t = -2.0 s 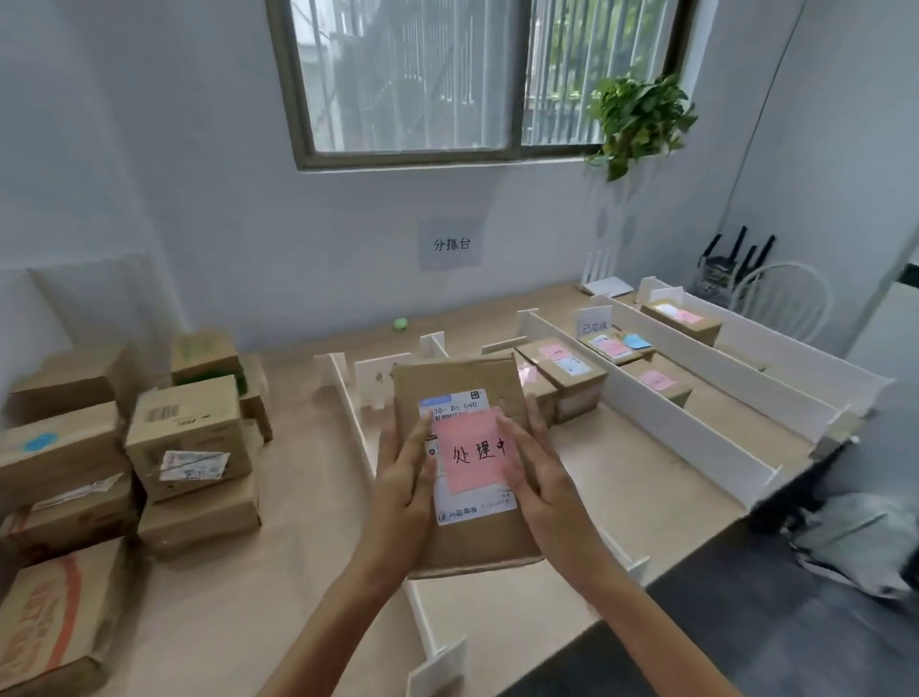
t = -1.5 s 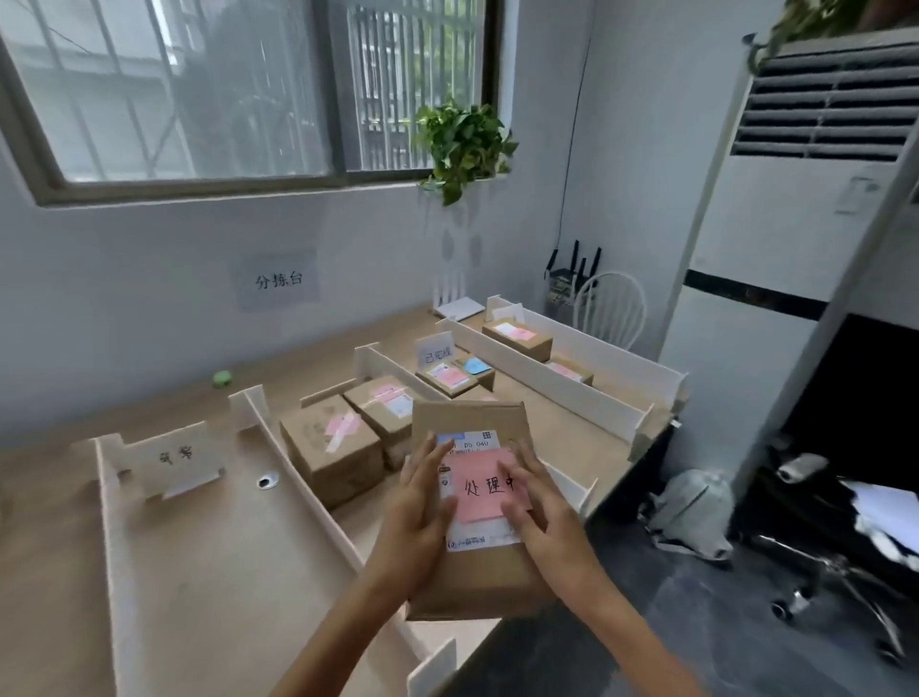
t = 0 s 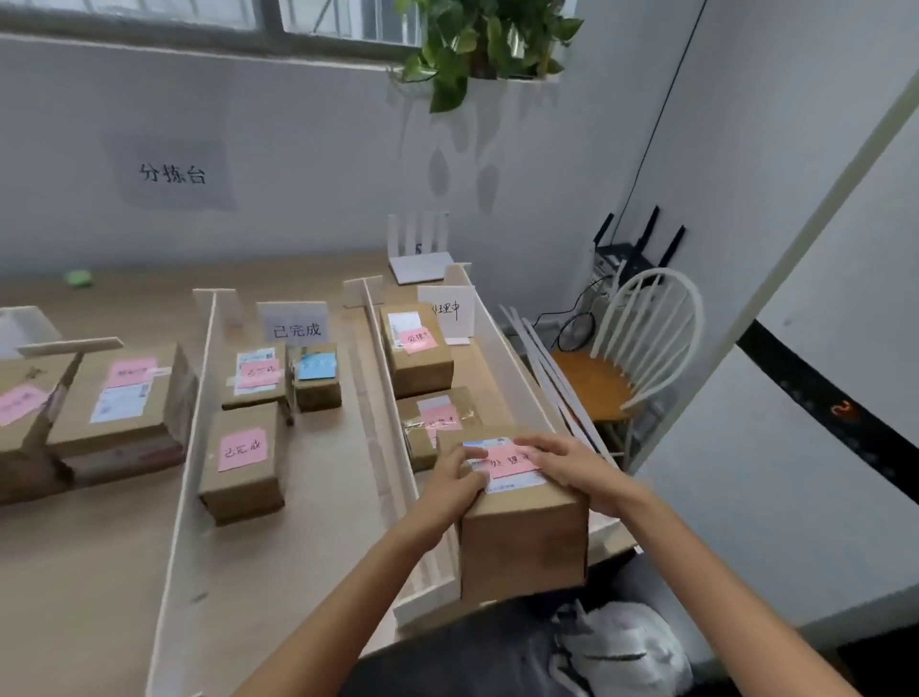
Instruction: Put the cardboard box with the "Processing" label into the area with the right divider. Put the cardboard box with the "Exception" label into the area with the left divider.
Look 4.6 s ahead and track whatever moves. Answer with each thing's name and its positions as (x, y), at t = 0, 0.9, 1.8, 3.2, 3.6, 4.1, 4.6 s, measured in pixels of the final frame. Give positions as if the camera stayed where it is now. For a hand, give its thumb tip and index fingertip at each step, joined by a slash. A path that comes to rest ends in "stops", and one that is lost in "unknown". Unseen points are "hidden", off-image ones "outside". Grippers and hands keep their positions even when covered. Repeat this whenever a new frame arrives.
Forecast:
cardboard box with pink Processing label: (520, 514) (476, 482) hidden hidden hidden hidden hidden
left hand: (488, 473)/(494, 454) (483, 477)/(469, 450) outside unknown
right hand: (524, 450)/(509, 439) (496, 466)/(481, 456) (209, 535)/(173, 555) unknown

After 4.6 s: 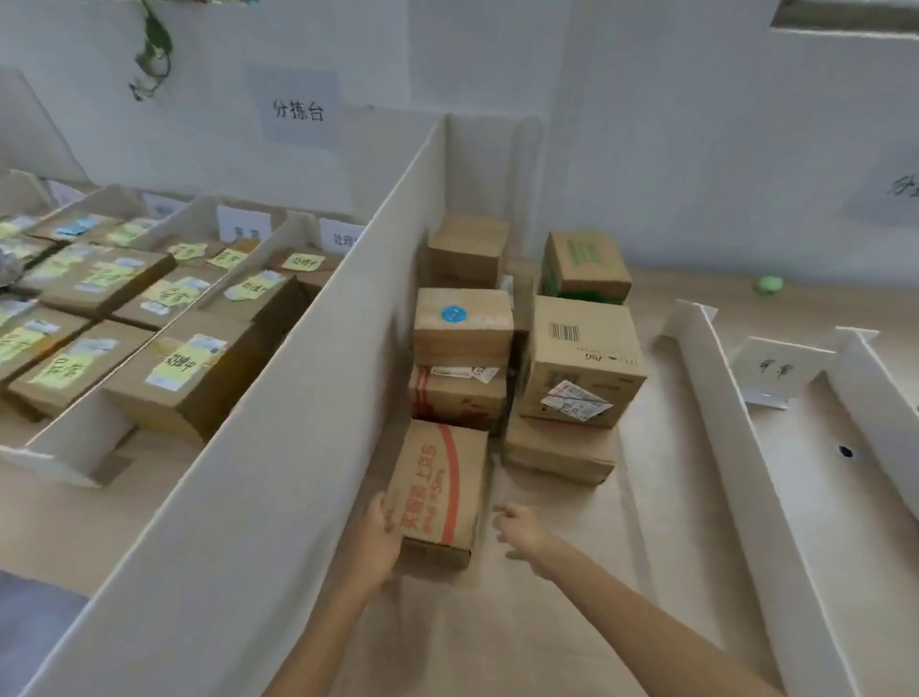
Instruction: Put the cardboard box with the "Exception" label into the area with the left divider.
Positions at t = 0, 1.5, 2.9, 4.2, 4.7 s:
red-striped cardboard box with Exception label: (438, 489) hidden outside (800, 435) (797, 440)

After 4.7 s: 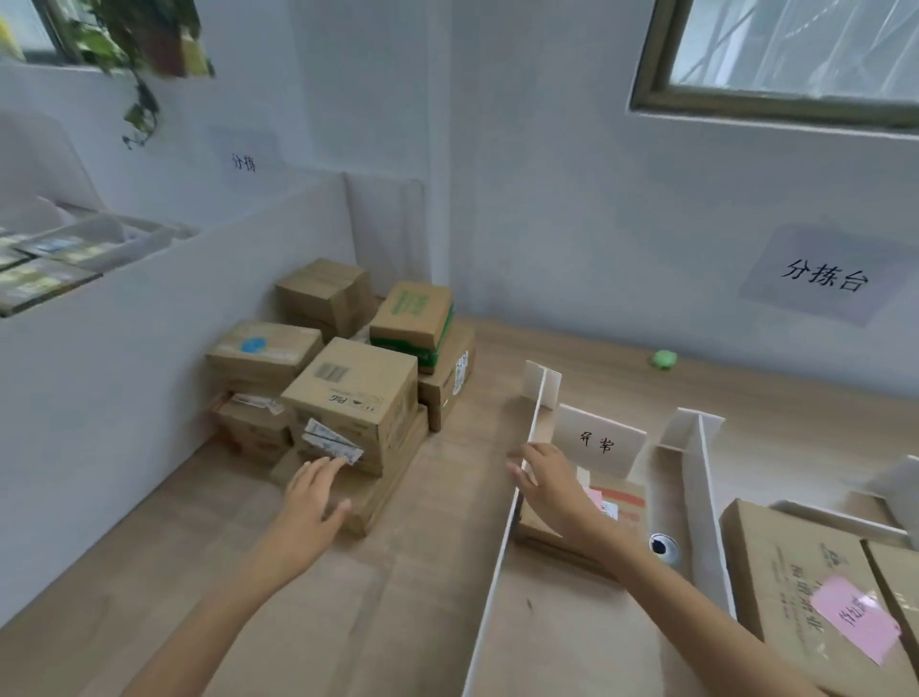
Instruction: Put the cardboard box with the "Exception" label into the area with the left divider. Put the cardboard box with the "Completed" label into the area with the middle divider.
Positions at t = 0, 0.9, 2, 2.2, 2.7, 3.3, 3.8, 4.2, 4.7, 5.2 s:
P&G cardboard box with blue Completed label: (352, 402) (340, 417) hidden hidden hidden hidden hidden hidden hidden outside
left hand: (346, 499)/(342, 457) (266, 417)/(276, 417) unknown
right hand: (507, 461)/(508, 455) (360, 421)/(375, 426) unknown

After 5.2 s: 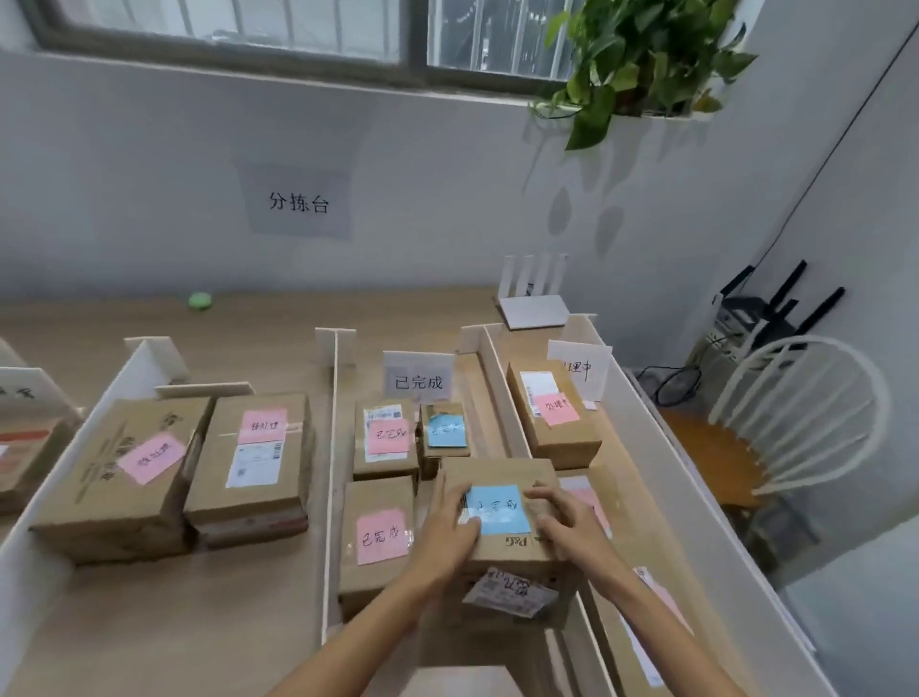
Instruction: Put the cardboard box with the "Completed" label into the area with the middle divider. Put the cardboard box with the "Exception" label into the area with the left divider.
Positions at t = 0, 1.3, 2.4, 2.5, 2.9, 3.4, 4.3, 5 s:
P&G cardboard box with blue Completed label: (500, 532) (478, 510) stops
left hand: (479, 517)/(476, 480) outside unknown
right hand: (538, 516)/(524, 495) outside outside outside outside outside outside unknown

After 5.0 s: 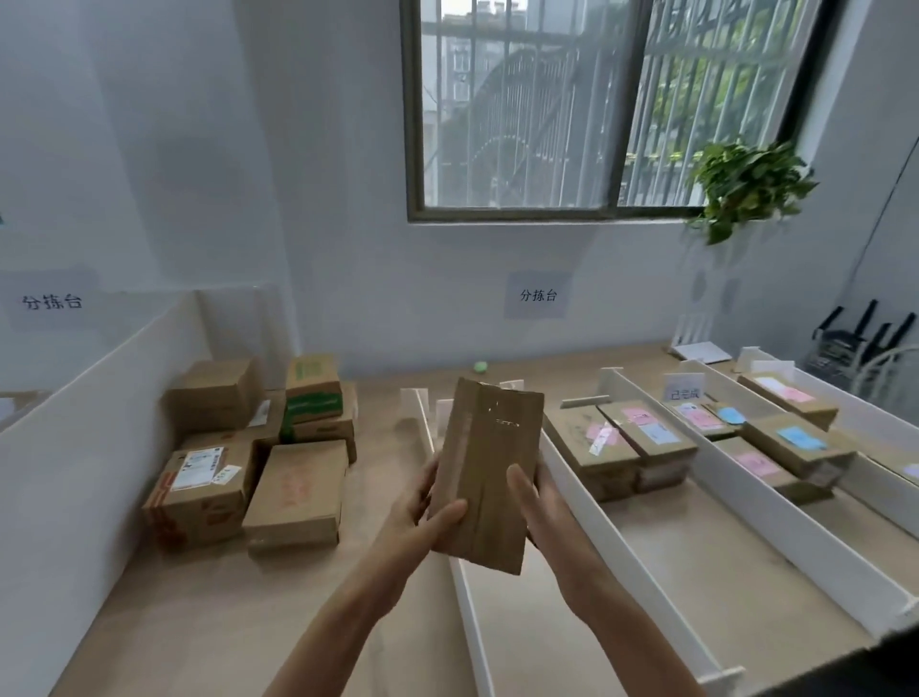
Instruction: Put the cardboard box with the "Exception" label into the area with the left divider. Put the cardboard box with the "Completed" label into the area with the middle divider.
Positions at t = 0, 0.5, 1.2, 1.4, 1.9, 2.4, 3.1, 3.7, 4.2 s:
small box with round blue sticker and Exception label: (485, 474) (494, 468) (501, 526) (512, 478) (612, 508) (540, 499) (483, 492) (482, 505) (482, 505)
left hand: (469, 496)/(461, 448) (461, 505)/(453, 444) (454, 506)/(463, 498) (489, 494)/(471, 491) (575, 498)/(573, 494) (508, 485)/(504, 473) (481, 499)/(470, 478) (441, 498)/(447, 489) (292, 537)/(308, 522)
right hand: (503, 469)/(505, 437) (565, 473)/(525, 454) (557, 512)/(553, 489) (557, 513)/(585, 501) (641, 467)/(642, 450) (550, 477)/(568, 445) (495, 498)/(489, 473) (505, 487)/(490, 482) (415, 503)/(395, 500)

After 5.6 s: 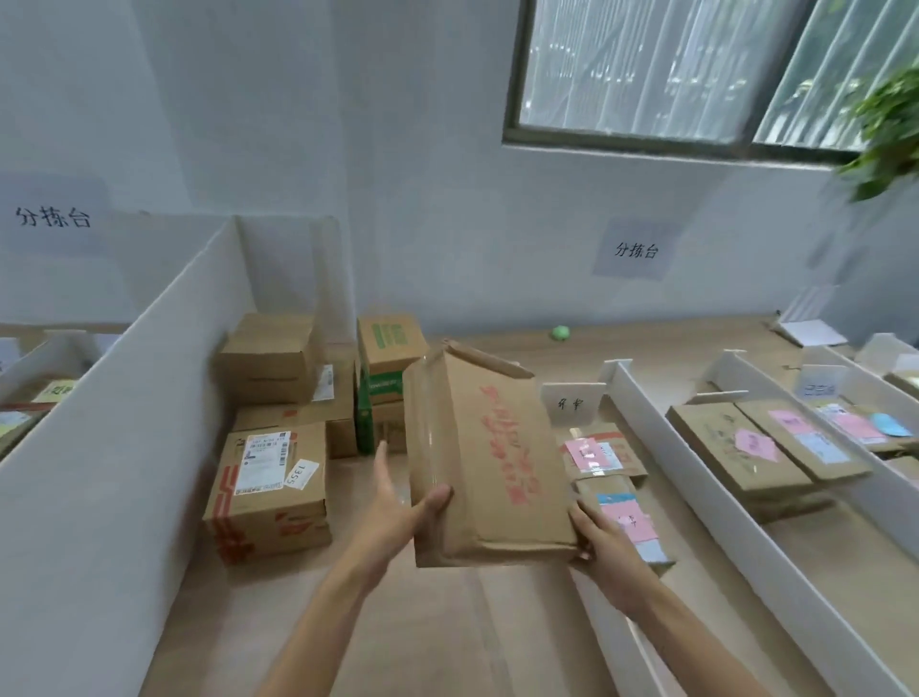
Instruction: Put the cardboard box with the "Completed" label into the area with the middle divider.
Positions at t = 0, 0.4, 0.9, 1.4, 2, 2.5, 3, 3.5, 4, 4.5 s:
flat box marked 3406 with pink Completed label: (488, 457) (700, 436) outside outside outside outside outside outside outside outside
left hand: (462, 488)/(402, 437) (763, 530)/(711, 440) outside outside outside outside outside outside outside outside
right hand: (565, 507)/(547, 501) (772, 491)/(734, 449) outside outside outside outside outside outside outside outside

